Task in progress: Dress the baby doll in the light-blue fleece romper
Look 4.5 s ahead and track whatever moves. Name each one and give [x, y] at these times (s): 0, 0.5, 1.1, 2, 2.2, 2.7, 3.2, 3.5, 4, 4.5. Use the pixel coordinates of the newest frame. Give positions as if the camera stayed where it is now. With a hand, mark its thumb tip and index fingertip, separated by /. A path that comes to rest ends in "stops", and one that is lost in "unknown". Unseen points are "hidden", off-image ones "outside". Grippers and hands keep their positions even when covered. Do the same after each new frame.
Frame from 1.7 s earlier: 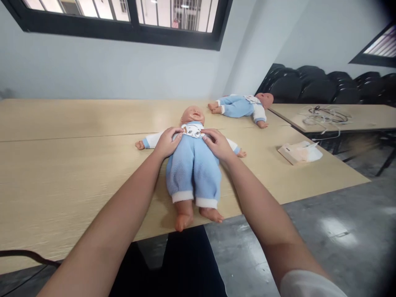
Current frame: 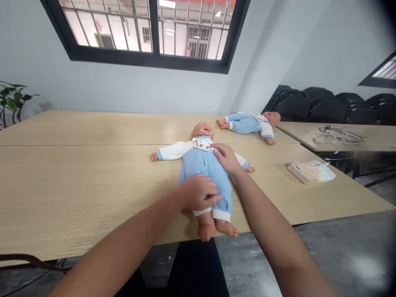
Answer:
baby doll in light-blue romper: [202, 163] [202, 162] [194, 159] [152, 138] [151, 138] [143, 135] [117, 126] [100, 123] [89, 120] [87, 120]
left hand: [222, 199]/[208, 200] [213, 194]/[197, 196] [192, 188]/[199, 170] [153, 133]/[153, 132] [188, 147]/[182, 129] [167, 141]/[171, 127] [137, 132]/[139, 122] [119, 125]/[120, 119] [110, 121]/[108, 116] [115, 124]/[110, 120]
right hand: [214, 150]/[211, 147] [218, 148]/[218, 147] [215, 149]/[217, 150] [209, 158]/[205, 159] [208, 160]/[205, 159] [207, 160]/[204, 159] [204, 162]/[201, 160] stops

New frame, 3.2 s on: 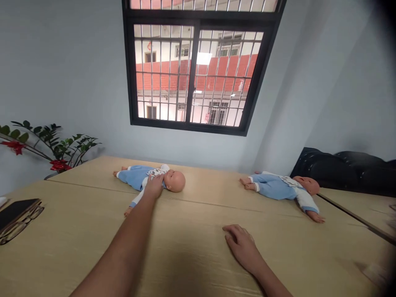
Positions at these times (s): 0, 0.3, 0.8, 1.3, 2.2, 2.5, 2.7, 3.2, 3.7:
baby doll in light-blue romper: [147, 177] [134, 172] [126, 168] [125, 168] stops
left hand: [161, 185]/[164, 175] [147, 176]/[149, 170] [141, 171]/[141, 166] [144, 173]/[141, 169] [148, 182]/[147, 180] [153, 192]/[153, 191] [153, 200]/[153, 200] [151, 208]/[150, 211] [150, 211]/[152, 211]
right hand: [228, 235]/[223, 231] [227, 232]/[223, 230] [226, 231]/[223, 229] [226, 231]/[223, 228] [230, 232]/[224, 229] [231, 233]/[225, 230] [231, 235]/[225, 231] [234, 239]/[228, 235] [280, 232]/[279, 232]

